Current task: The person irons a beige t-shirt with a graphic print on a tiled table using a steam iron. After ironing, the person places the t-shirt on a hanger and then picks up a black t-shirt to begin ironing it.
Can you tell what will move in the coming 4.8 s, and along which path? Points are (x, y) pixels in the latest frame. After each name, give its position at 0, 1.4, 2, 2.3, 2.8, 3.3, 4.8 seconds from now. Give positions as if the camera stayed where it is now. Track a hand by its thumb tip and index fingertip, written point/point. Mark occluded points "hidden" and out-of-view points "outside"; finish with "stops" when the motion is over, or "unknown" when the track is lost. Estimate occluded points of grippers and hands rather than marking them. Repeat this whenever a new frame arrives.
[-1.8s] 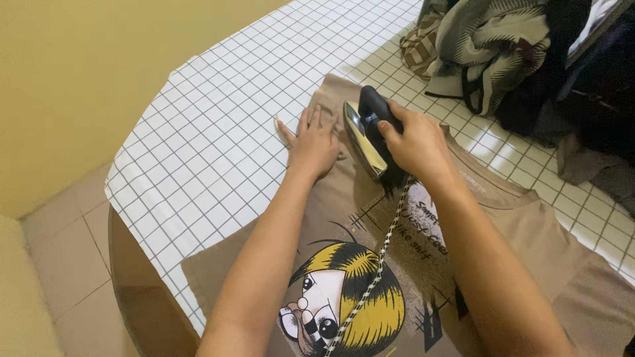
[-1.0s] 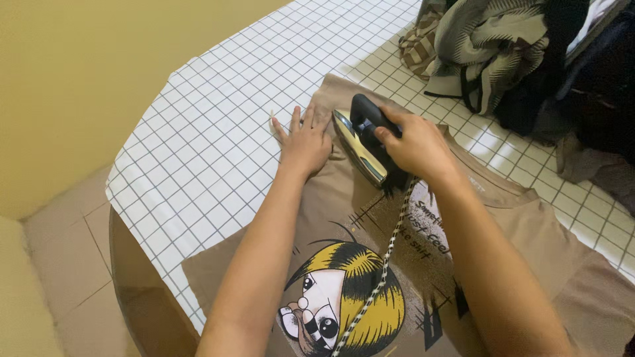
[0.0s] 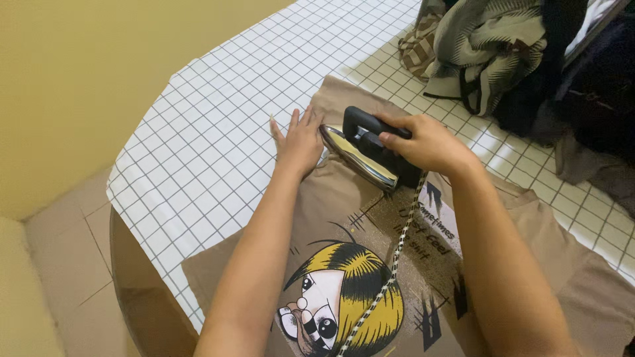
black and gold clothes iron: (369, 150) (372, 146) (378, 142) (376, 145) (379, 133) (380, 135) (381, 118)
right hand: (382, 139)/(376, 115) (385, 138)/(379, 112) (391, 131)/(386, 107) (389, 131)/(385, 107) (391, 124)/(389, 100) (394, 121)/(394, 99) (393, 102)/(398, 86)

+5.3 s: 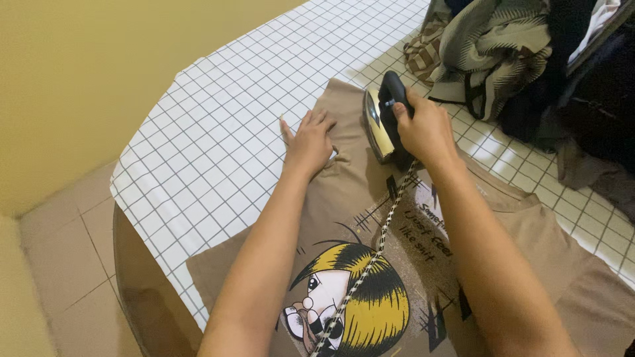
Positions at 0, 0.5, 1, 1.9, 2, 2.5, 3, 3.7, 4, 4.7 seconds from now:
black and gold clothes iron: (387, 119) (378, 119) (363, 104) (355, 107) (354, 111) (356, 111) (353, 111) (350, 119) (348, 125) (344, 129)
left hand: (324, 136)/(334, 123) (325, 141)/(332, 122) (323, 136)/(329, 120) (322, 137)/(328, 119) (322, 136)/(327, 120) (322, 134)/(324, 118) (321, 131)/(322, 115) (310, 122)/(312, 118) (308, 123)/(307, 120) (303, 121)/(301, 115)
right hand: (398, 105)/(405, 87) (387, 104)/(393, 87) (372, 87)/(379, 70) (364, 93)/(367, 75) (365, 94)/(368, 77) (366, 96)/(371, 77) (364, 99)/(367, 79) (360, 105)/(361, 87) (359, 113)/(360, 93) (358, 116)/(355, 95)

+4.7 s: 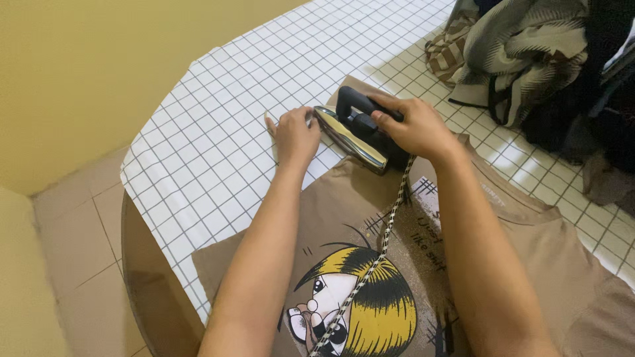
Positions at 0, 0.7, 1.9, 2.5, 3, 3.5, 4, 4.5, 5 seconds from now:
black and gold clothes iron: (358, 130) (360, 121) (363, 116) (366, 113) (371, 106) (372, 102) (377, 100) (370, 95) (305, 111)
left hand: (315, 119)/(313, 113) (321, 119)/(317, 115) (321, 123)/(326, 116) (319, 128)/(333, 115) (322, 128)/(336, 120) (320, 128)/(335, 120) (320, 130)/(334, 121) (366, 91)/(360, 106) (309, 94)/(315, 105)
right hand: (373, 117)/(370, 95) (374, 109)/(375, 88) (379, 121)/(379, 84) (387, 111)/(381, 79) (391, 110)/(384, 73) (394, 104)/(385, 68) (395, 100)/(392, 70) (388, 112)/(409, 74) (301, 180)/(315, 123)

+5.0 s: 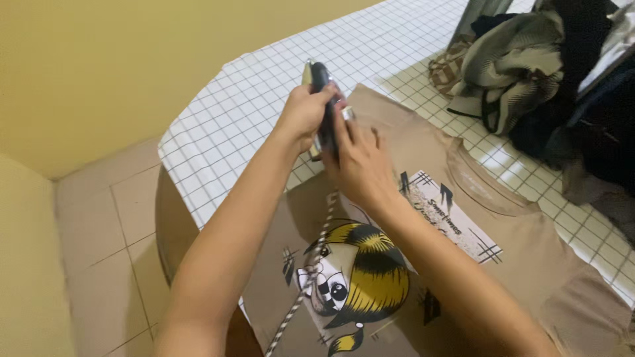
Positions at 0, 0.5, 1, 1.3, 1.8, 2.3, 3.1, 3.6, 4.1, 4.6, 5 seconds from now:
black and gold clothes iron: (323, 109) (227, 115) (203, 122) (202, 126) (208, 143) stops
left hand: (333, 87)/(338, 97) (168, 76)/(193, 110) (142, 100)/(171, 129) (139, 109)/(174, 131) (119, 129)/(111, 123) (378, 244)/(378, 200) (544, 331)/(562, 295) outside outside outside (521, 236)/(532, 207)
right hand: (323, 155)/(339, 106) (314, 198)/(312, 161) (318, 211)/(317, 181) (319, 212)/(316, 183) (325, 219)/(319, 193) (416, 251)/(407, 220) outside/(621, 352) outside outside outside outside

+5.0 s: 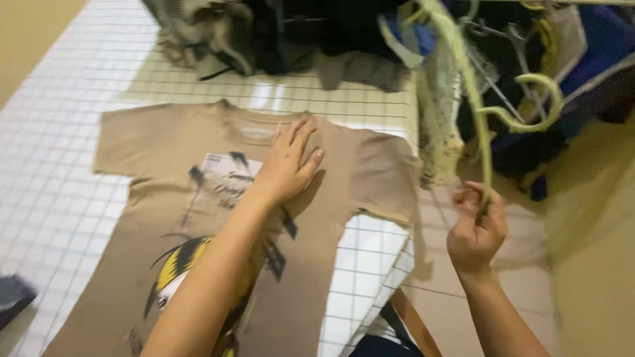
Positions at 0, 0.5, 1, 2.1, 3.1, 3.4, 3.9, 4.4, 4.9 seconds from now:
beige graphic t-shirt: (218, 238) (218, 238) (218, 238) (238, 215) stops
pale green plastic hanger: (474, 104) (329, 117) (331, 117) (241, 97) (226, 90) (226, 89) (217, 83) (221, 87) (249, 100)
left hand: (320, 155)/(314, 127) (263, 148)/(250, 130) (260, 114)/(247, 115) (250, 106)/(247, 103) (296, 118)/(294, 102) (299, 119)/(293, 107) (291, 110)/(284, 96) (292, 115)/(291, 108) (320, 130)/(321, 125)
right hand: (472, 192)/(469, 183) (398, 137)/(393, 119) (404, 136)/(399, 120) (295, 104)/(289, 93) (298, 92)/(288, 90) (300, 108)/(290, 96) (311, 105)/(299, 91) (320, 91)/(304, 80) (313, 101)/(303, 90)

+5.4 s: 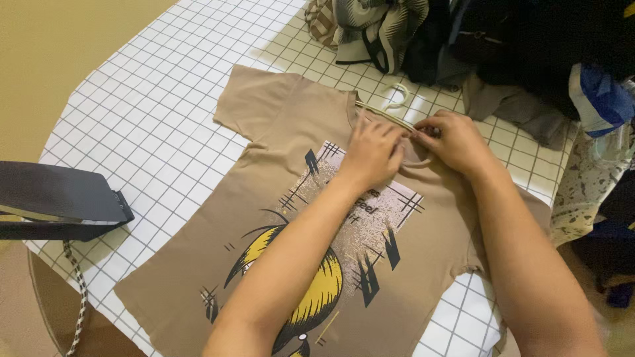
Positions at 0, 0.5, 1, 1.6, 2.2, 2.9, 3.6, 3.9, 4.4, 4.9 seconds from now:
beige graphic t-shirt: (327, 233) (329, 233) (328, 234) (343, 233) (410, 260) outside outside outside outside (625, 207)
pale green plastic hanger: (383, 113) (399, 115) (398, 106) (431, 100) (573, 147) outside outside outside outside outside
left hand: (402, 147)/(403, 131) (391, 139)/(368, 112) (393, 143)/(373, 112) (388, 174)/(365, 128) (476, 237)/(459, 170) outside (605, 326)/(617, 284) (566, 278)/(576, 248) (572, 271)/(578, 237) (568, 265)/(569, 233)
right hand: (415, 135)/(418, 128) (431, 136)/(440, 132) (419, 117)/(425, 116) (455, 110)/(461, 111) (614, 169)/(594, 169) outside outside outside outside outside

